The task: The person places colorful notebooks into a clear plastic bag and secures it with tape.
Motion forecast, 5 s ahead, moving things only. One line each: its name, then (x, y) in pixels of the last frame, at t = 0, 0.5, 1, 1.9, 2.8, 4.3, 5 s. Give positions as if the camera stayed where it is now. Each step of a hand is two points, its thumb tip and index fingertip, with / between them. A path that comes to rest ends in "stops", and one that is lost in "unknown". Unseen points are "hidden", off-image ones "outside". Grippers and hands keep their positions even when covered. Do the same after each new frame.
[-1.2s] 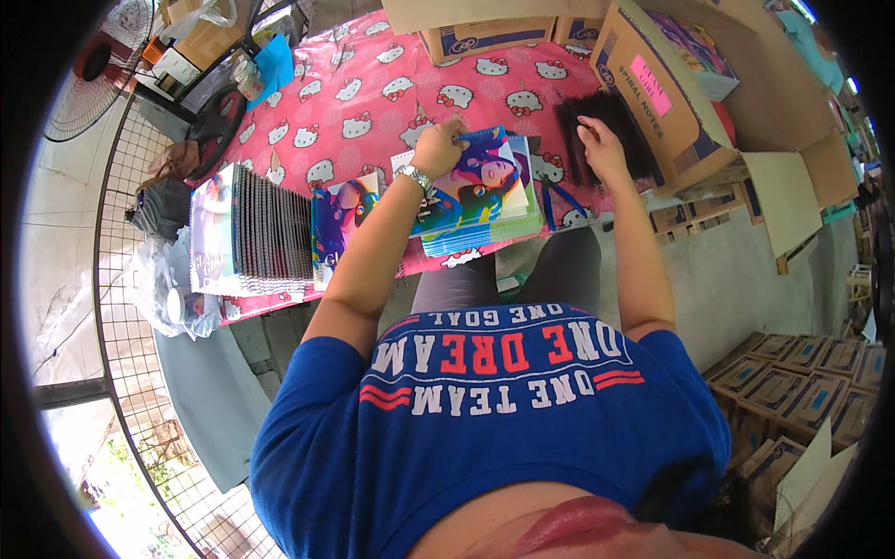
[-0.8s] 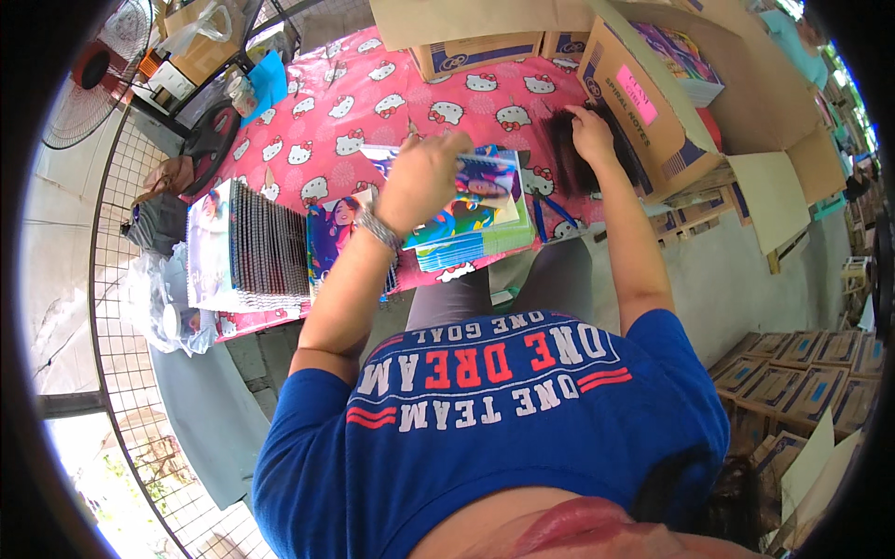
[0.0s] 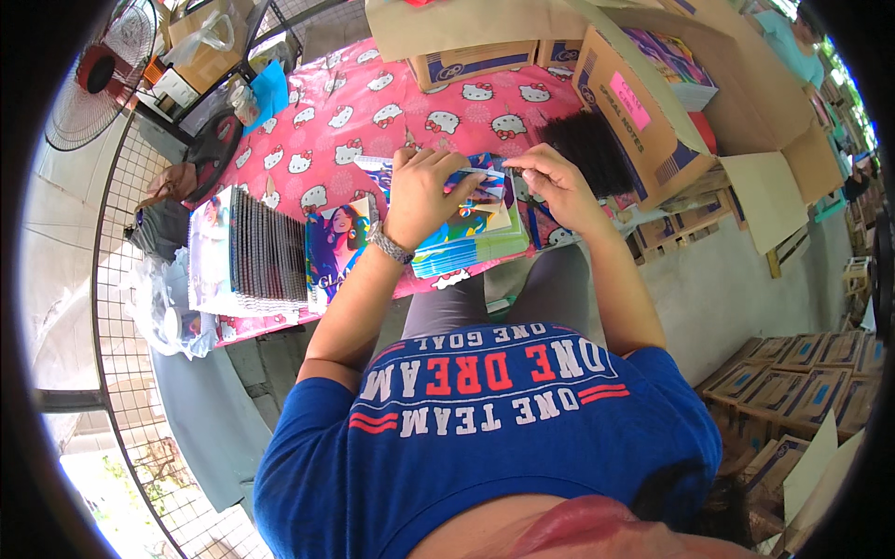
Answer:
colorful Glam Girl notebook: (436, 179) (438, 182) (426, 190) (436, 198) (432, 180) (447, 181) (467, 187)
black spiral binding coil: (548, 186) (559, 191) (538, 209) (539, 221) (552, 223) (569, 198) (562, 211)
left hand: (475, 179)/(464, 171) (479, 176)/(470, 164) (488, 199)/(487, 184) (492, 212)/(489, 198) (493, 198)/(472, 171) (491, 201)/(466, 172) (482, 202)/(458, 172)
right hand: (523, 179)/(508, 164) (522, 194)/(510, 175) (507, 176)/(492, 162) (497, 167)/(507, 152) (504, 171)/(478, 160) stops

